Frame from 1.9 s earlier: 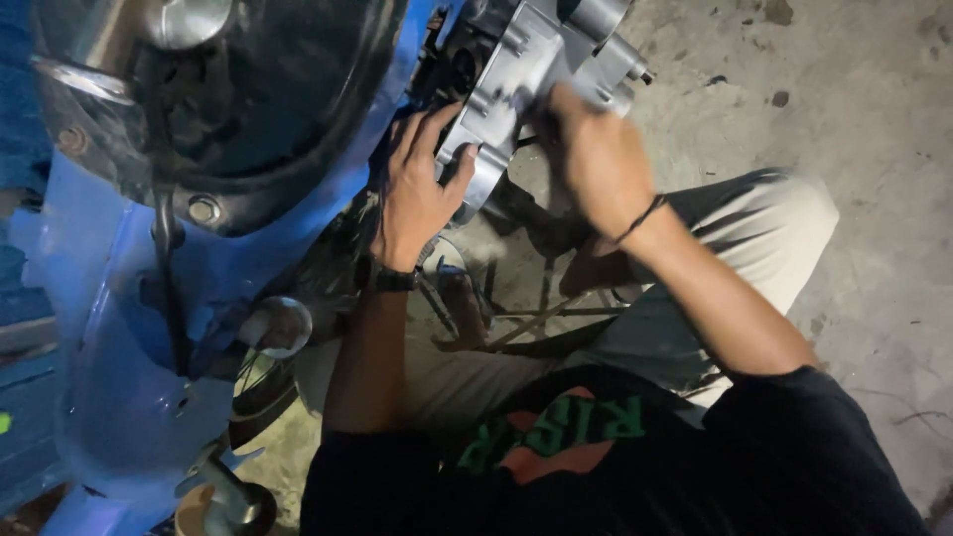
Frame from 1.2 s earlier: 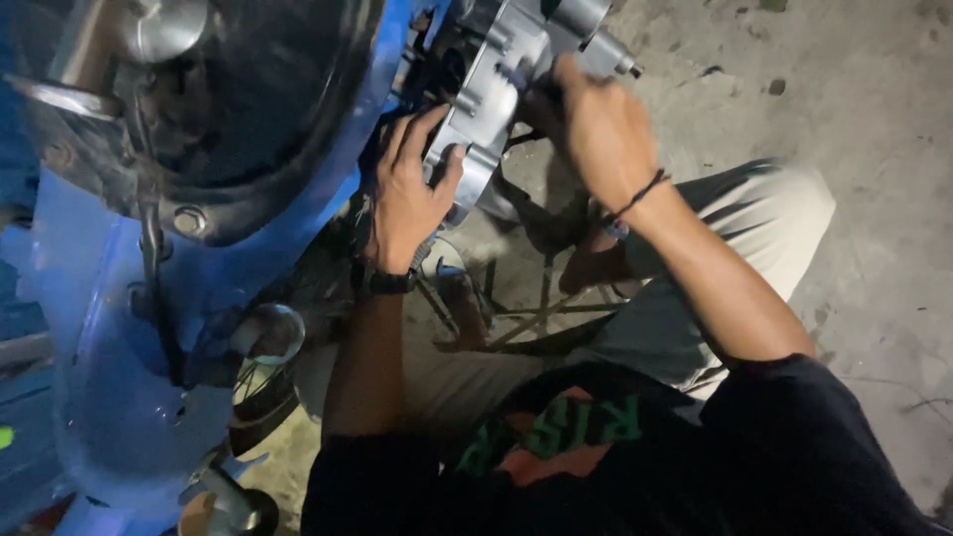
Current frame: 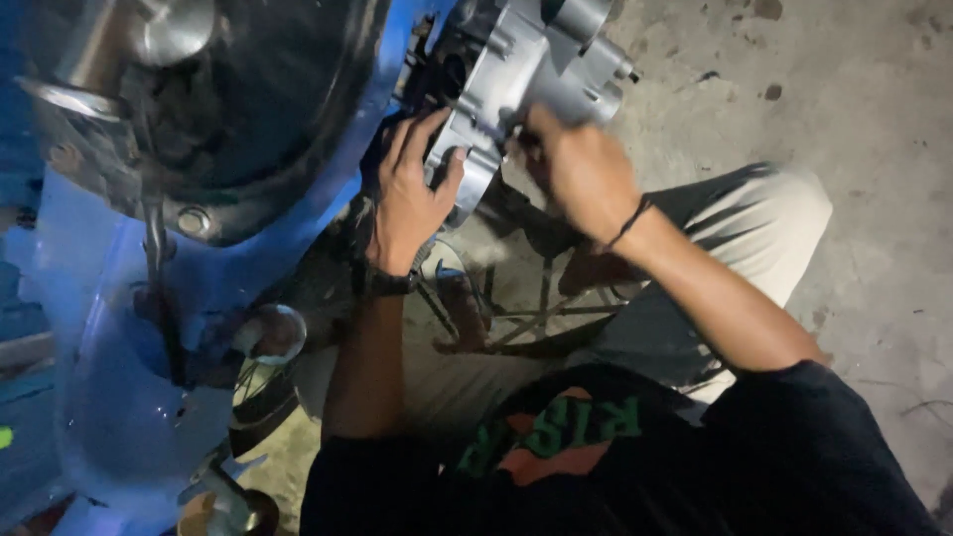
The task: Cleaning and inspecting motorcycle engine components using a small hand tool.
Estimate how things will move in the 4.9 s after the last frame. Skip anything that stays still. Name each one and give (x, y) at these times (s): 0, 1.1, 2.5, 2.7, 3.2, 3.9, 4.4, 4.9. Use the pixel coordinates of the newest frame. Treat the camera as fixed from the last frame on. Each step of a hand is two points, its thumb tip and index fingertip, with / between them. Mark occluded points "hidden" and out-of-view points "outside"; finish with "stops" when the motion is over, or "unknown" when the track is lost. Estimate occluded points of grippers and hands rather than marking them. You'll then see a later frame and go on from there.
small dark cleaning brush: (514, 131) (507, 106) (526, 124) (555, 67) (540, 87) (495, 144) (490, 139) (487, 134)
right hand: (529, 147)/(543, 130) (531, 115)/(541, 94) (562, 132)/(545, 119) (579, 86)/(568, 65) (560, 109)/(558, 92) (524, 155)/(519, 139) (502, 155)/(517, 141) (497, 154)/(513, 141)

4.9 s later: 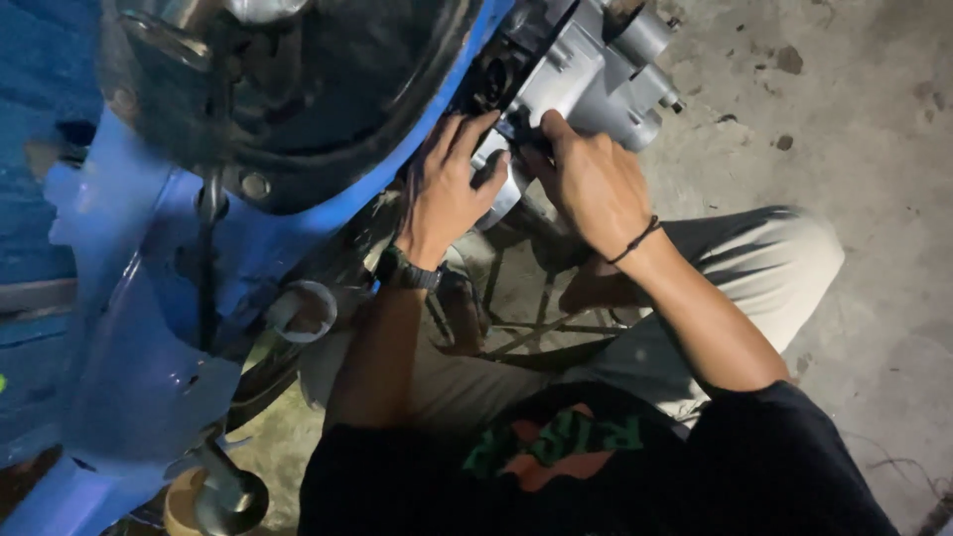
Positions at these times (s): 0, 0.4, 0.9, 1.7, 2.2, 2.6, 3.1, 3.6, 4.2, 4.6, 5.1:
small dark cleaning brush: (526, 137) (578, 108) (590, 92) (595, 100) (588, 79) (613, 63) (560, 130) (590, 100) (566, 132) (574, 117) (550, 155)
left hand: (506, 154)/(503, 117) (503, 156)/(497, 115) (503, 159)/(499, 114) (506, 158)/(500, 114) (504, 155)/(498, 113) (505, 156)/(501, 114) (500, 153)/(501, 121) (491, 150)/(497, 116) stops
right hand: (534, 158)/(550, 147) (583, 128)/(601, 121) (593, 109)/(617, 98) (593, 116)/(614, 111) (594, 101)/(617, 81) (616, 88)/(636, 62) (566, 146)/(586, 134) (590, 121)/(608, 115) (577, 144)/(593, 132) (589, 135)/(597, 121) (563, 164)/(581, 152)

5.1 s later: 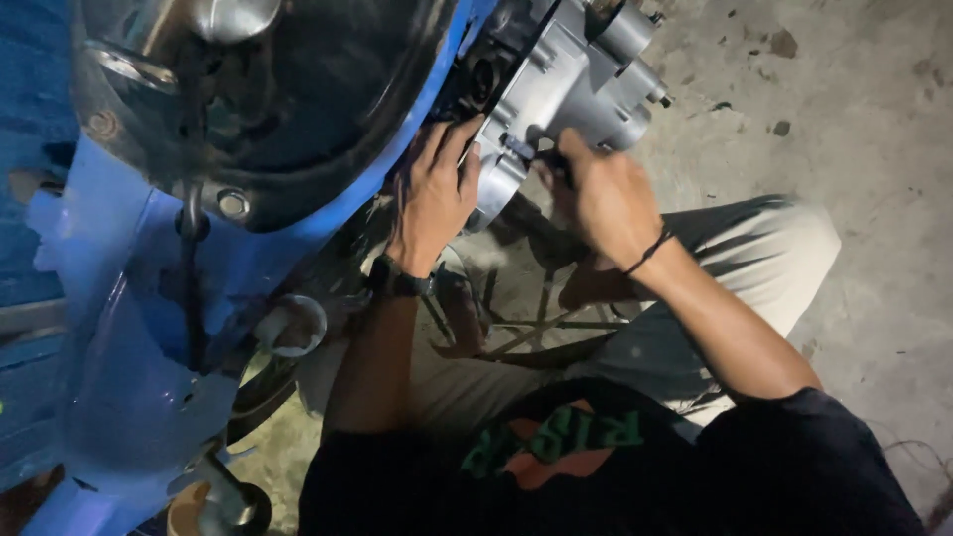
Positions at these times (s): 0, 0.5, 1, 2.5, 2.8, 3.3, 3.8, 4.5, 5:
small dark cleaning brush: (538, 155) (553, 122) (541, 125) (548, 146) (548, 147) (547, 139) (575, 86) (568, 114) (573, 103)
left hand: (475, 152)/(480, 118) (501, 164)/(496, 110) outside (525, 186)/(491, 119) (523, 191)/(489, 123) (508, 189)/(481, 122) (509, 187)/(479, 120) (494, 155)/(481, 117) (480, 151)/(481, 124)
right hand: (551, 163)/(568, 151) (563, 141)/(581, 131) (555, 141)/(566, 130) (557, 160)/(577, 146) (571, 153)/(567, 140) (562, 152)/(569, 142) (577, 114)/(599, 102) (561, 134)/(578, 124) (576, 125)/(584, 112)

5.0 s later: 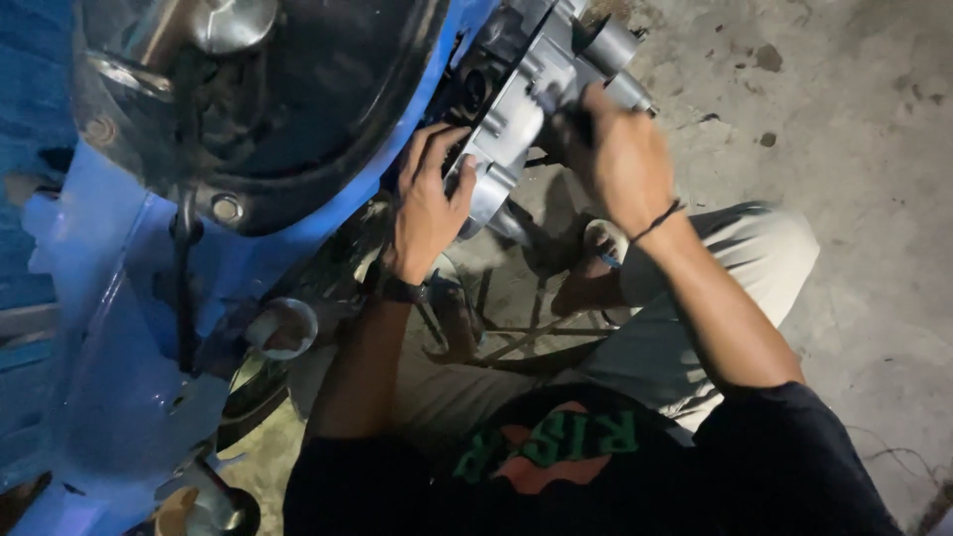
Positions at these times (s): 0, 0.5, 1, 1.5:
small dark cleaning brush: (563, 109) (524, 156) (538, 134) (566, 94)
right hand: (566, 131)/(574, 117) (547, 167)/(546, 144) (550, 151)/(561, 143) (570, 123)/(587, 113)

